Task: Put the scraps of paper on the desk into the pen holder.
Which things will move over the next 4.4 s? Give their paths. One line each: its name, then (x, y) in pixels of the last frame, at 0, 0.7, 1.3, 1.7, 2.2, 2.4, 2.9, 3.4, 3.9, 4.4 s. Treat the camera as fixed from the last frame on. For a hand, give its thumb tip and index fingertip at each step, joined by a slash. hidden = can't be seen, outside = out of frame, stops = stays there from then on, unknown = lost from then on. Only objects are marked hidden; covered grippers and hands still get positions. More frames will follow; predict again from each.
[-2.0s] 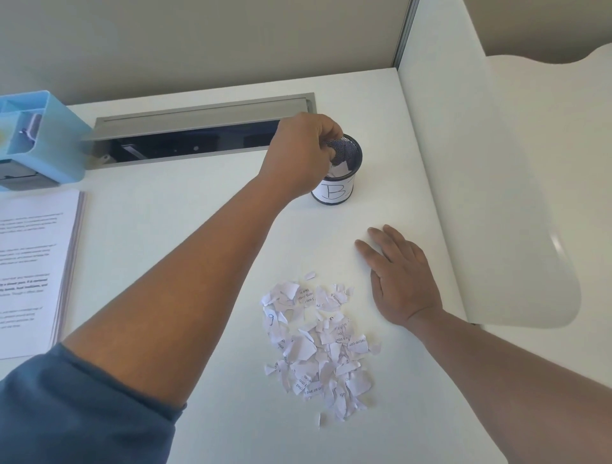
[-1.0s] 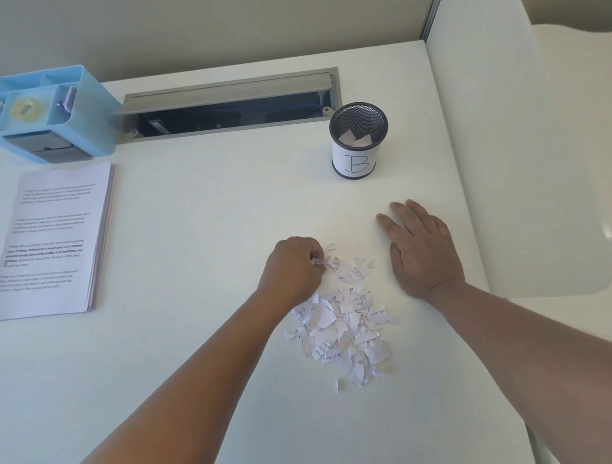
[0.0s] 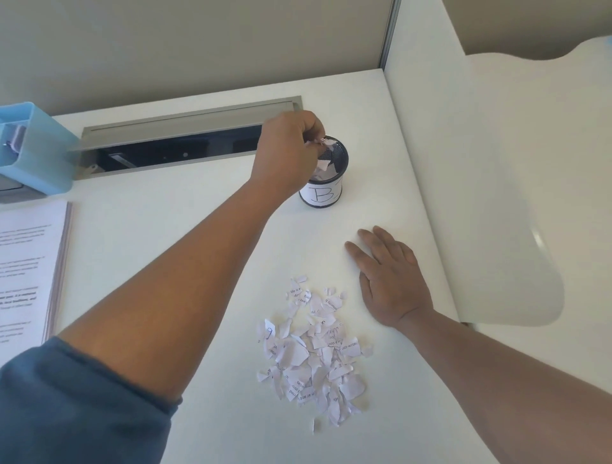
pinch of white paper scraps: hidden hidden (316, 304) (309, 260) (315, 156) (288, 150) hidden hidden hidden hidden
left hand: (319, 151)/(320, 145) (307, 278)/(301, 255) (301, 296)/(306, 293) (299, 263)/(294, 262) (308, 157)/(312, 147) (294, 159)/(298, 147) (300, 180)/(302, 178) (300, 162)/(303, 156) (272, 260)/(270, 242) (273, 257)/(268, 234)
right hand: (370, 269)/(355, 246) (368, 270)/(355, 245) (368, 270)/(355, 245) (370, 269)/(355, 246) (369, 269)/(355, 246) (369, 269)/(355, 246) (369, 270)/(355, 245) (369, 269)/(355, 246) (368, 269)/(355, 246) (298, 293)/(309, 264)

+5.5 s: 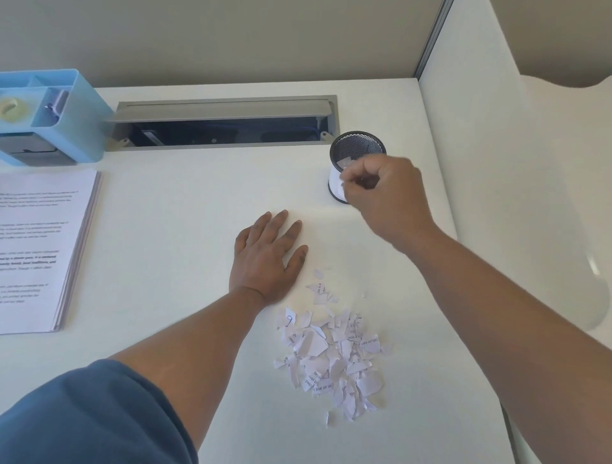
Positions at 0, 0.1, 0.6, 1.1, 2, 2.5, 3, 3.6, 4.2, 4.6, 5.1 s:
pinch of white paper scraps: (342, 183) (350, 159) hidden hidden hidden hidden hidden hidden hidden hidden hidden
pinch of white paper scraps: hidden hidden hidden hidden (315, 323) (310, 325) (343, 232) (356, 142) (353, 146) hidden hidden
right hand: (350, 186)/(343, 184) (358, 156)/(350, 153) (365, 152)/(347, 140) (290, 341)/(292, 318) (320, 298)/(322, 306) (323, 317)/(321, 325) (344, 221)/(349, 223) (362, 135)/(362, 142) (364, 148)/(362, 143) (357, 163)/(356, 166) (329, 334)/(326, 299)

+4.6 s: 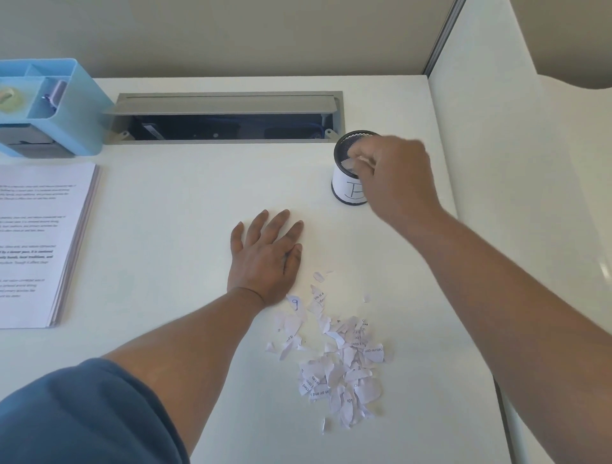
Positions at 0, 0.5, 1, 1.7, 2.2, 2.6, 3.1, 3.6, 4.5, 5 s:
pinch of white paper scraps: hidden hidden (325, 331) (368, 156) hidden hidden hidden hidden hidden hidden
pinch of white paper scraps: hidden hidden hidden hidden hidden hidden (347, 323) (366, 262) hidden hidden
right hand: (362, 164)/(361, 167) (328, 339)/(326, 303) (352, 329)/(338, 337) (367, 156)/(358, 150) (367, 156)/(357, 152) (362, 275)/(350, 268) (352, 323)/(343, 322) (370, 259)/(364, 265) (357, 176)/(347, 179) (283, 320)/(303, 302)

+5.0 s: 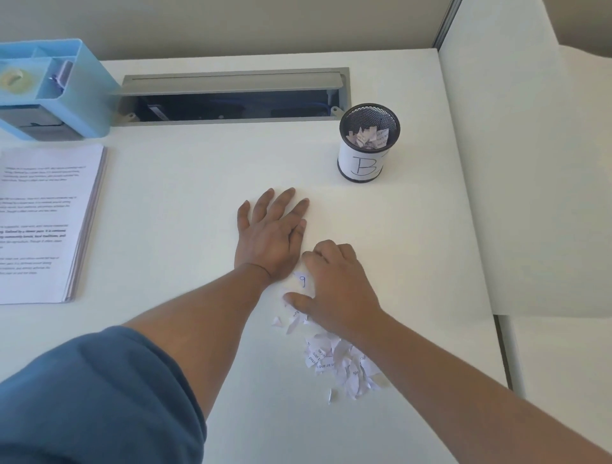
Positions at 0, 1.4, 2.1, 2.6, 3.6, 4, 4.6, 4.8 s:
pinch of white paper scraps: hidden (359, 239) (373, 111) hidden hidden hidden hidden hidden
pinch of white paper scraps: hidden (330, 278) (330, 278) (330, 278) (323, 292) (337, 241) (364, 131) (363, 131)
right hand: (289, 295)/(309, 278) (358, 231)/(346, 234) (370, 119)/(362, 116) (362, 163)/(347, 161) (350, 294)/(342, 302) (349, 244)/(339, 246) (388, 114)/(370, 114) (394, 114)/(370, 107)

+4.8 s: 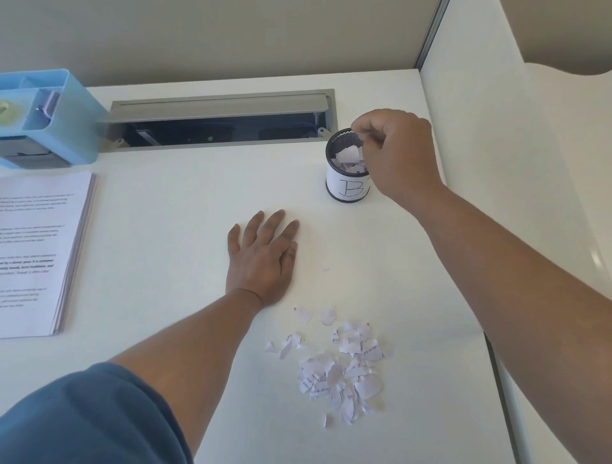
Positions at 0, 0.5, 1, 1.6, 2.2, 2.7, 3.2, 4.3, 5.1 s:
pinch of white paper scraps: hidden hidden (351, 339) (355, 264) (353, 147) hidden hidden hidden hidden
pinch of white paper scraps: hidden hidden hidden hidden hidden hidden (332, 337) (341, 220) (345, 144)
right hand: (377, 140)/(354, 133) (352, 295)/(340, 292) (370, 345)/(351, 334) (364, 264)/(359, 267) (364, 143)/(355, 142) (341, 213)/(327, 206) (339, 345)/(320, 329) (349, 221)/(341, 224) (365, 150)/(361, 156)

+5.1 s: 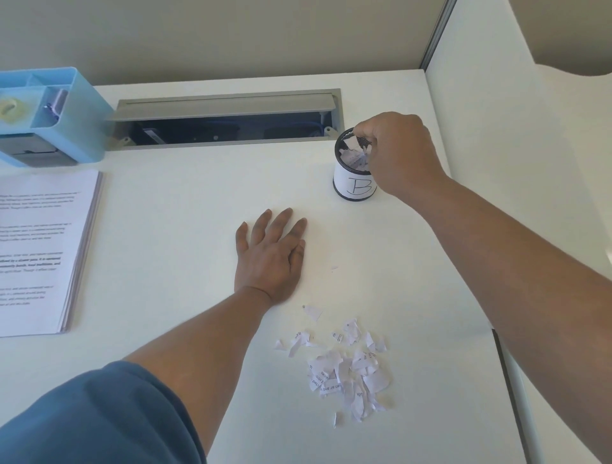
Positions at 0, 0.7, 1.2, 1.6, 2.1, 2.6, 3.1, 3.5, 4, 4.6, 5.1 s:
pile of white paper scraps: (348, 369) (348, 369) (348, 369) (358, 377) (363, 325) (356, 316) (347, 315) stops
pinch of white paper scraps: hidden hidden hidden hidden hidden hidden (337, 300) (343, 263) (352, 234) (372, 152) hidden
left hand: (295, 241)/(299, 220) (295, 242)/(299, 221) (297, 248)/(300, 234) (373, 421)/(368, 345) (366, 345)/(360, 297) (358, 335)/(343, 282) (335, 305)/(336, 308) (346, 265)/(341, 266) (354, 221)/(348, 229) (364, 137)/(373, 129) (353, 142)/(363, 141)
right hand: (375, 148)/(371, 154) (396, 287)/(382, 269) (394, 293)/(382, 269) stops

